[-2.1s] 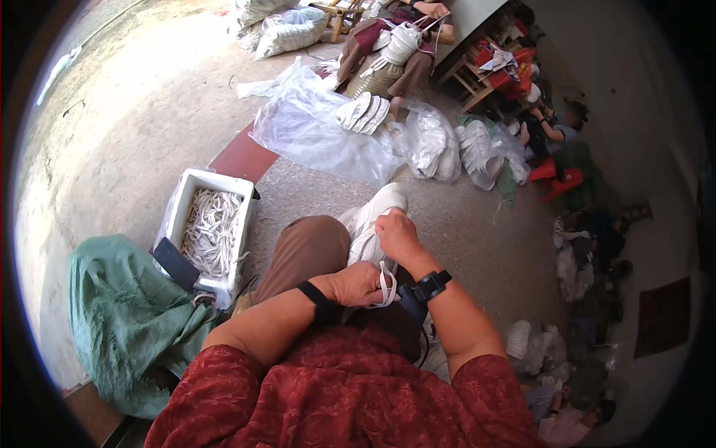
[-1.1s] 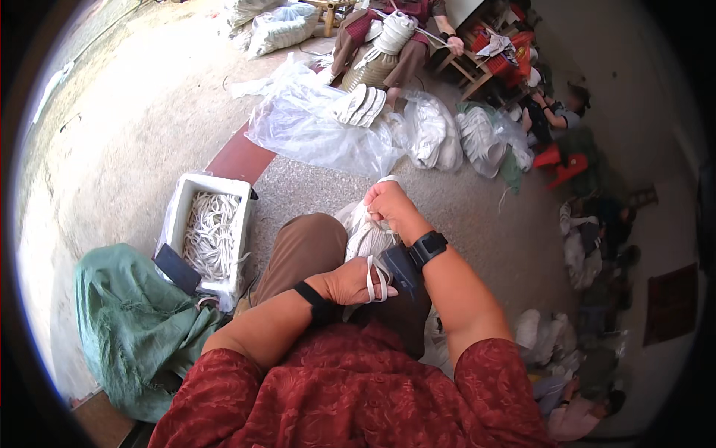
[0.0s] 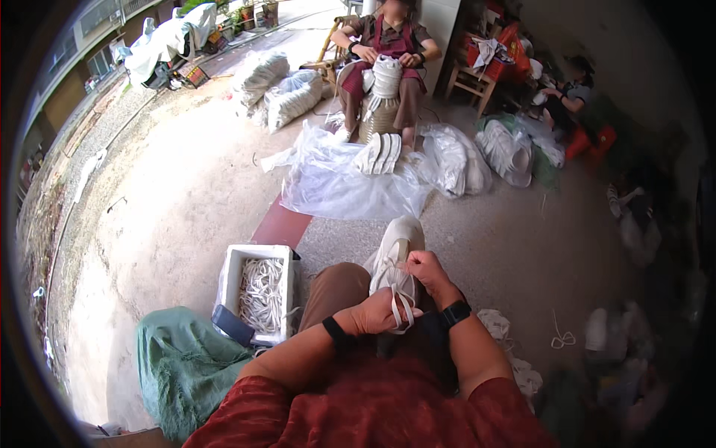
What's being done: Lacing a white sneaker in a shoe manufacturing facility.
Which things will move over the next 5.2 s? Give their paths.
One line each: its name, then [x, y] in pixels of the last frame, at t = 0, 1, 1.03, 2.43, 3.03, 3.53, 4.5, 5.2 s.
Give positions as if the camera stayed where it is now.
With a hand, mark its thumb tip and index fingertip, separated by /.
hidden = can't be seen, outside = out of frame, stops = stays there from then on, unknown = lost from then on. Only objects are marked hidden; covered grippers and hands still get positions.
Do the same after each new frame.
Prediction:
white shoelace: [397, 297] [407, 324] [409, 324] [397, 266] [396, 263] [398, 268] [391, 267] [398, 264]
left hand: [418, 315]/[403, 316] [419, 407]/[408, 391] [418, 413]/[408, 395] [378, 292]/[377, 280] [377, 261]/[378, 256] [303, 277]/[303, 276] [211, 315]/[208, 325] [376, 273]/[374, 274]
right hand: [401, 266]/[409, 270] [399, 302]/[402, 284] [395, 305]/[397, 283] [412, 287]/[414, 278] [419, 270]/[420, 269] [465, 291]/[466, 292] [548, 334]/[547, 338] [417, 269]/[419, 272]

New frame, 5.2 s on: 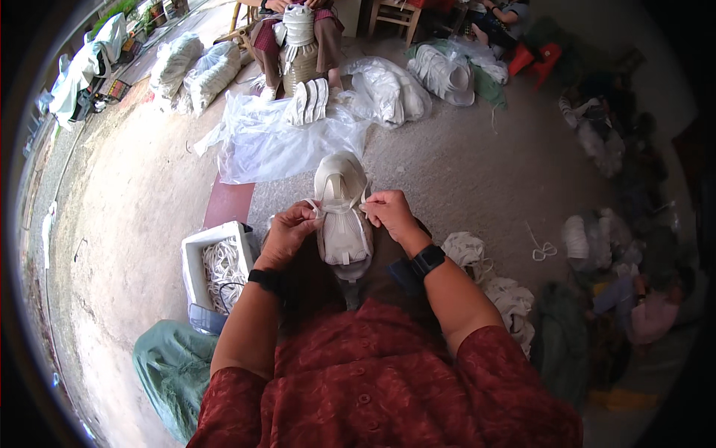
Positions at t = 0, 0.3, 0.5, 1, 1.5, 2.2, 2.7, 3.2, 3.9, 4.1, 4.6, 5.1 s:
white shoelace: [339, 207] [338, 208] [336, 208] [340, 208] [351, 204] [353, 200] [330, 206] [328, 208] [330, 211] [331, 207] [327, 211] [346, 222]
left hand: [318, 223]/[316, 224] [314, 224]/[312, 227] [312, 223]/[310, 227] [320, 226]/[320, 227] [348, 216]/[346, 216] [350, 213]/[347, 210] [309, 235]/[306, 234] [320, 208]/[318, 207] [328, 217]/[323, 215] [329, 219]/[323, 216] [322, 221]/[321, 219] [344, 211]/[334, 210]
right hand: [362, 206]/[365, 210] [358, 203]/[362, 207] [354, 205]/[360, 206] [353, 215]/[356, 212] [357, 212]/[357, 204] [359, 208]/[358, 201] [351, 209]/[347, 206] [335, 219]/[333, 213] [334, 213]/[334, 209] [331, 216]/[334, 212] [330, 220]/[333, 221] [352, 231]/[349, 237]

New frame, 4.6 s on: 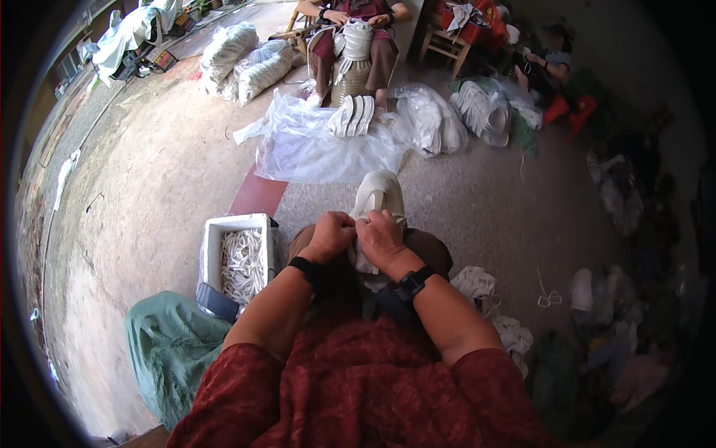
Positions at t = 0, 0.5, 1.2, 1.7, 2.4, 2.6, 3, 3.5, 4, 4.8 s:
white shoelace: [361, 221] [379, 234] [382, 222] [405, 262] [371, 222] [369, 221] [373, 222] [374, 224] [370, 225] [378, 225]
left hand: [354, 229]/[353, 227] [378, 224]/[368, 221] [273, 219]/[268, 221] [379, 229]/[379, 229] [272, 242]/[276, 234] [328, 220]/[335, 208] [350, 223]/[349, 222] [359, 218]/[354, 213] [349, 223]/[342, 229] [350, 224]/[346, 222]
right hand: [364, 230]/[366, 231] [385, 243]/[381, 248] [550, 279]/[551, 286] [555, 322]/[555, 329] [412, 236]/[412, 226] [386, 227]/[392, 221] [391, 227]/[400, 228] [386, 223]/[385, 230] [386, 225]/[395, 237] [439, 231]/[444, 224]

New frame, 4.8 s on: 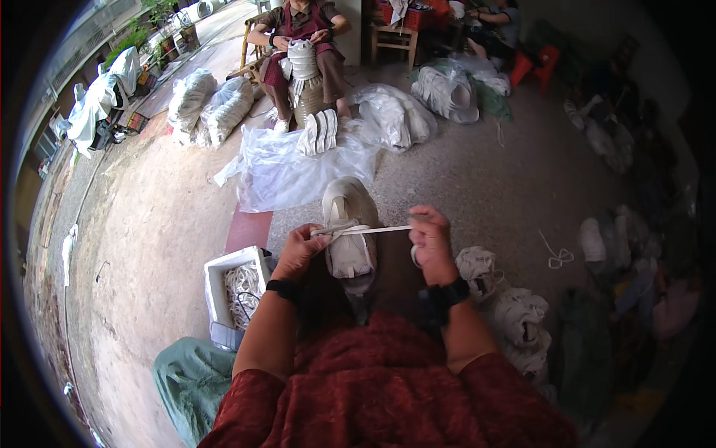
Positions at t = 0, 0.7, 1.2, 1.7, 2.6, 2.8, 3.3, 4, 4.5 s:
left hand: [325, 237]/[322, 235] [290, 269]/[286, 266] [183, 289]/[183, 287] [164, 342]/[163, 344] [327, 243]/[325, 243] [328, 242]/[326, 242] [324, 236]/[323, 239] [329, 234]/[327, 233] [334, 235]/[332, 234]
right hand: [412, 222]/[416, 214] [459, 241]/[461, 241] [541, 236]/[543, 236] [606, 262]/[607, 261] [371, 229]/[376, 232] [366, 231]/[371, 233] [371, 234]/[369, 230] [357, 256]/[360, 257] [349, 233]/[343, 231]

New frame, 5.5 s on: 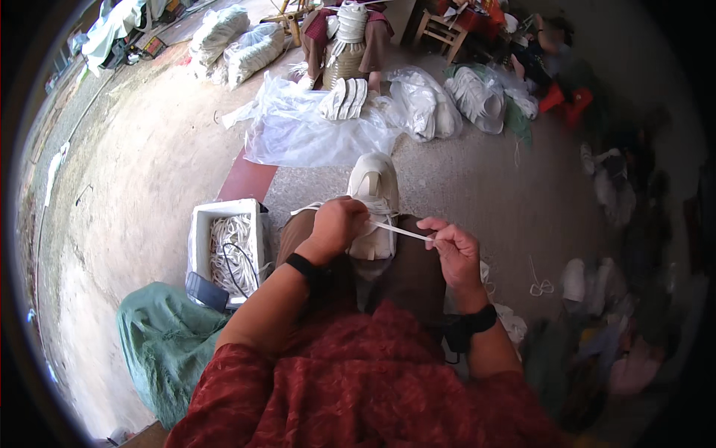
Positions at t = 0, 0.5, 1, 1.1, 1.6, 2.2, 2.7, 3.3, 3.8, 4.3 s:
left hand: [361, 218]/[359, 214] [249, 227]/[248, 225] [296, 221]/[295, 216] [326, 215]/[323, 209] [350, 204]/[351, 207] [351, 205]/[351, 217] [347, 208]/[343, 212] [276, 222]/[273, 221] [142, 224]/[143, 224] [130, 237]/[130, 238]
right hand: [420, 243]/[420, 248] [525, 255]/[529, 263] [413, 222]/[414, 218] [394, 216]/[396, 216] [391, 207]/[392, 206] [393, 209]/[394, 212] [397, 216]/[397, 222] [458, 244]/[458, 245] [560, 253]/[561, 244] [409, 221]/[411, 223]

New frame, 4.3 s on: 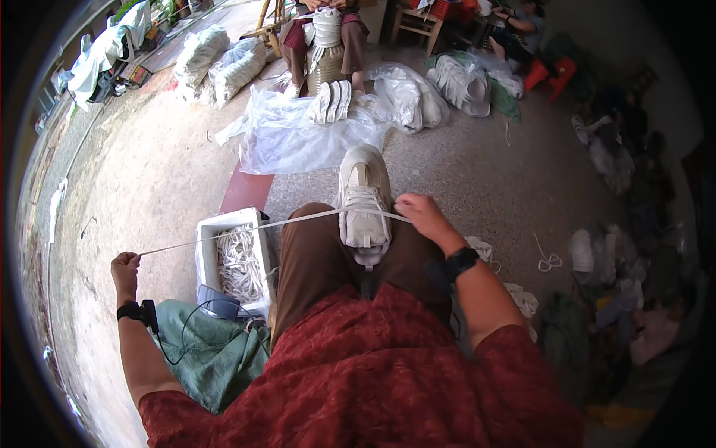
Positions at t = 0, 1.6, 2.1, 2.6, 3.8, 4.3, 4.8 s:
left hand: [137, 257]/[137, 258] [233, 252]/[232, 260] [338, 212]/[335, 216] [336, 210]/[334, 213] [344, 209]/[340, 213] [350, 216]/[347, 216] [344, 216]/[343, 212]
right hand: [402, 207]/[405, 209] [506, 259]/[509, 261] [381, 206]/[390, 208] [379, 208]/[384, 213] [357, 215]/[356, 215] [356, 209]/[357, 207] [359, 213]/[359, 214]

